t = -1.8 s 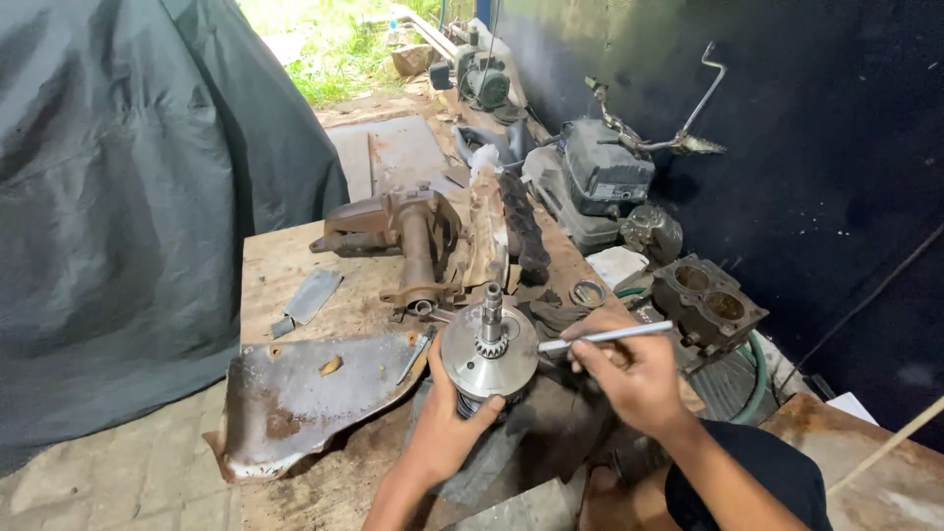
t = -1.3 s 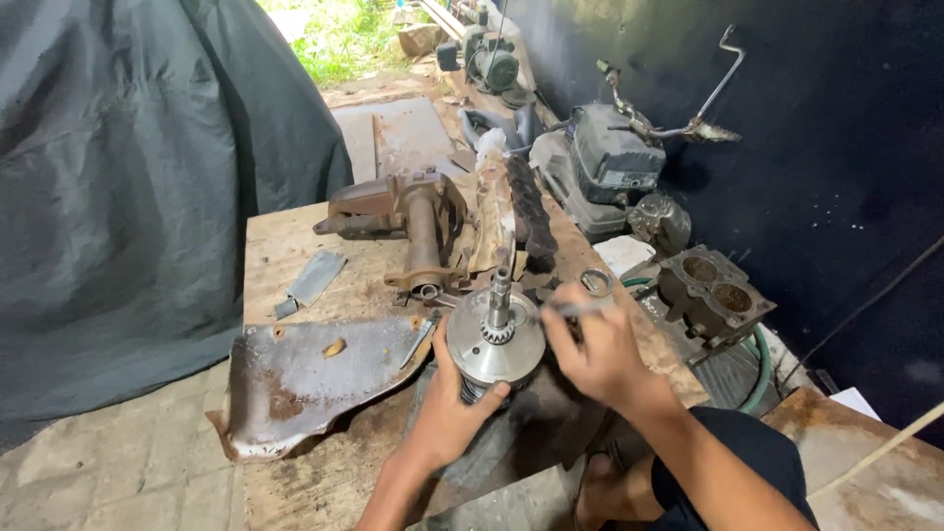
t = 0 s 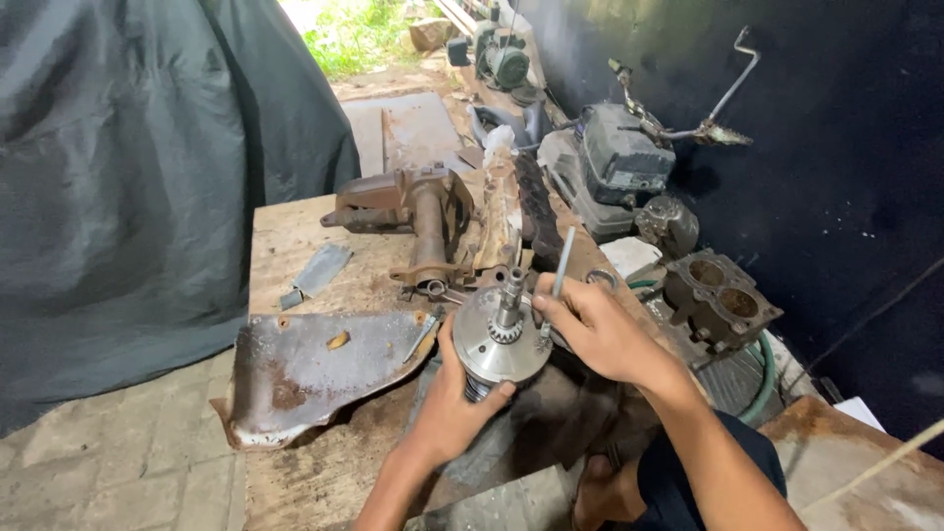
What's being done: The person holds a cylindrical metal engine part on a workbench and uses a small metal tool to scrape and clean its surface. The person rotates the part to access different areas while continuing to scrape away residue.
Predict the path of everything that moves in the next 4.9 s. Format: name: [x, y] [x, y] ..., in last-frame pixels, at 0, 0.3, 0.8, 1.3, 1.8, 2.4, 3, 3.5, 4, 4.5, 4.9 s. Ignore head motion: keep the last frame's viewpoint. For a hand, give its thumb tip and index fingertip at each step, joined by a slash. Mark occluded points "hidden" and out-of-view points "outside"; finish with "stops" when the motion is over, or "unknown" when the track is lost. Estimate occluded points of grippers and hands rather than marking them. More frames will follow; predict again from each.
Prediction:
thin metal scraping tool: [559, 277] [555, 277] [561, 286] [568, 255] [546, 291] [545, 267] [551, 271] [561, 247] [551, 284] [550, 277] [562, 273]
right hand: [541, 301]/[536, 315] [535, 298]/[536, 321] [539, 309]/[538, 328] [547, 277]/[542, 283] [533, 317]/[538, 337] [537, 286]/[529, 279] [538, 297]/[544, 316] [538, 270]/[539, 276] [533, 308]/[532, 323] [537, 293]/[531, 301] [546, 289]/[541, 293]

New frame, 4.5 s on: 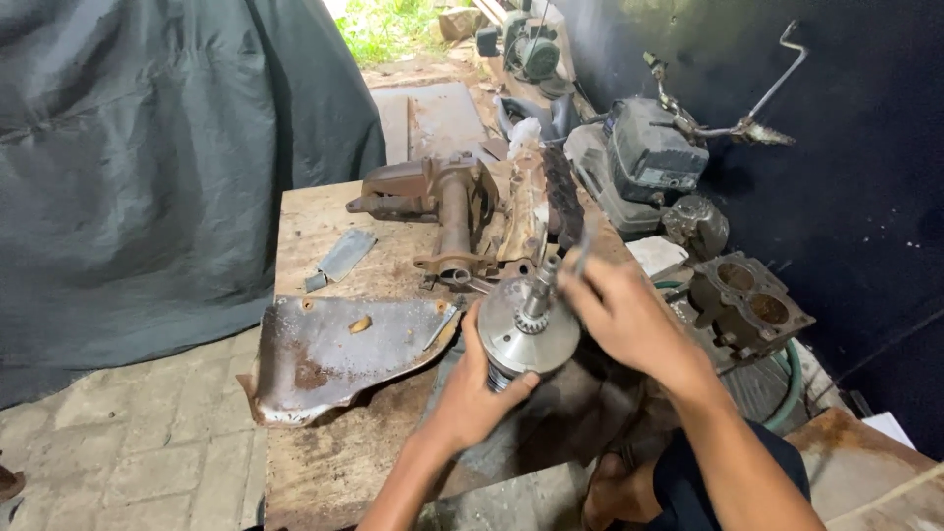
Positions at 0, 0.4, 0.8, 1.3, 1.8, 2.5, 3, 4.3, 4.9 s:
thin metal scraping tool: [580, 265] [592, 262] [609, 272] [608, 270] [618, 265] [612, 263] [593, 276] [591, 259] [641, 291]
right hand: [566, 281]/[558, 289] [574, 277]/[568, 282] [577, 284]/[570, 288] [583, 288]/[583, 300] [591, 275]/[581, 286] [583, 277]/[580, 292] [567, 303]/[563, 325] [567, 281]/[554, 297] [609, 269]/[598, 286]

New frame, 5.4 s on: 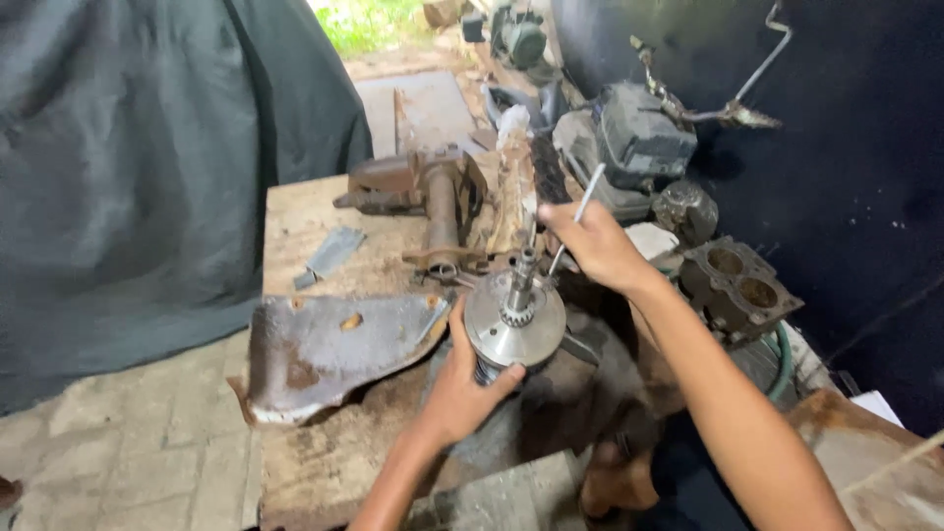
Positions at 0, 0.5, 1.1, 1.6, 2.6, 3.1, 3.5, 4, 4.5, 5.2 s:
thin metal scraping tool: [578, 215] [588, 237] [593, 242] [594, 263] [589, 270] [602, 240] [601, 256] [591, 263] [607, 248] [600, 246]
right hand: [548, 210]/[567, 252] [548, 239]/[581, 272] [555, 244]/[561, 269] [557, 268]/[583, 299] [551, 278]/[578, 307] [563, 237]/[586, 270] [557, 259]/[591, 288] [553, 268]/[583, 296] [566, 245]/[590, 276] [563, 243]/[582, 279]

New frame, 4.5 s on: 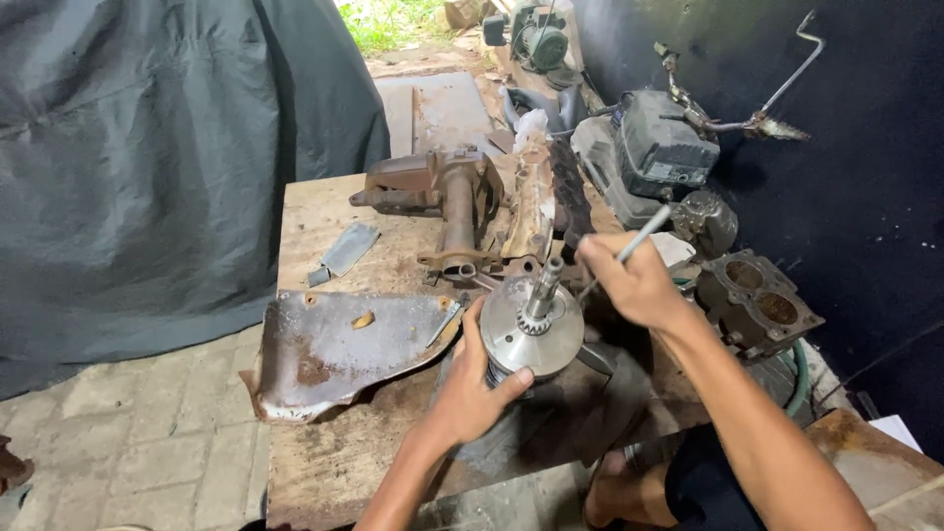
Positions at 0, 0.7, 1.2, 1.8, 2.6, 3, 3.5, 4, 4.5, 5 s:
thin metal scraping tool: [624, 254] [617, 251] [608, 279] [623, 282] [626, 274] [615, 289] [620, 299] [609, 278] [617, 233] [627, 245]
right hand: [581, 249]/[605, 282] [579, 247]/[597, 285] [567, 282]/[597, 314] [582, 277]/[584, 313] [585, 268]/[603, 311] [578, 275]/[589, 287] [577, 286]/[581, 295] [571, 275]/[591, 324] [587, 221]/[590, 268] [590, 235]/[586, 277]

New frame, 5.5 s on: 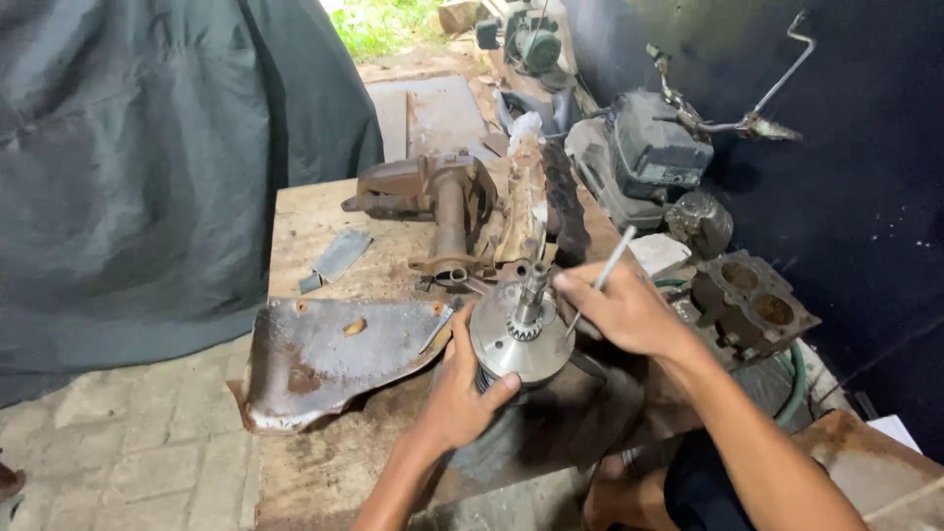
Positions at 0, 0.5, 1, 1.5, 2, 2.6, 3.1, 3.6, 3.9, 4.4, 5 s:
thin metal scraping tool: [600, 280] [598, 242] [592, 285] [602, 244] [590, 273] [603, 249] [609, 291] [627, 282] [623, 276] [626, 271] [614, 253]
right hand: [563, 280]/[591, 317] [562, 241]/[590, 279] [561, 296]/[573, 319] [566, 244]/[591, 276] [555, 286]/[572, 316] [561, 245]/[584, 281] [567, 293]/[584, 322] [581, 271]/[573, 298] [582, 269]/[597, 308] [588, 266]/[597, 302] [578, 248]/[583, 280]

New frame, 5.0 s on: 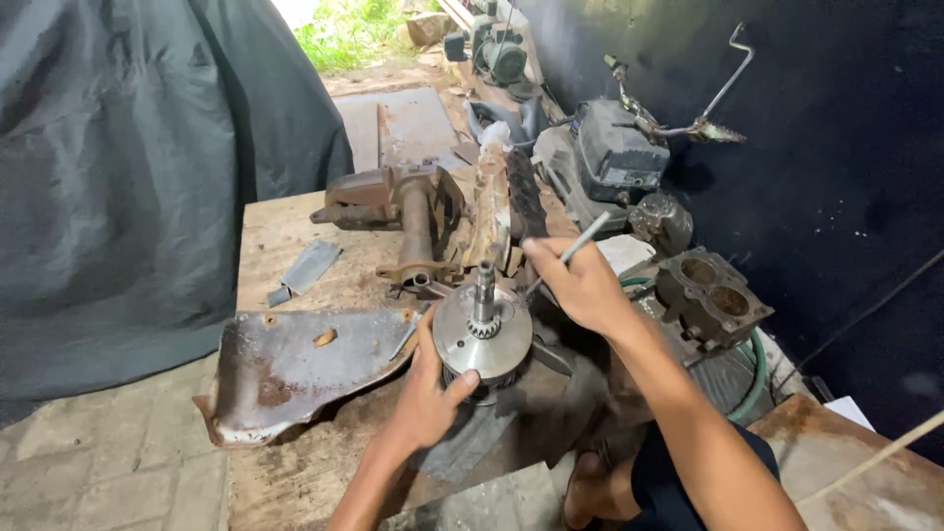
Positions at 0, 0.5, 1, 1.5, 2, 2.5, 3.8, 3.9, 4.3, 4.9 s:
thin metal scraping tool: [568, 254] [549, 280] [551, 243] [541, 287] [547, 245] [628, 276] [568, 343] [573, 359] [561, 353] [590, 366]
right hand: [534, 249]/[540, 281] [511, 285]/[537, 319] [517, 246]/[546, 279] [521, 291]/[512, 317] [512, 246]/[542, 285] [589, 254]/[578, 278] [554, 323]/[545, 333] [555, 340]/[546, 355] [544, 326]/[534, 328] [558, 331]/[533, 334]

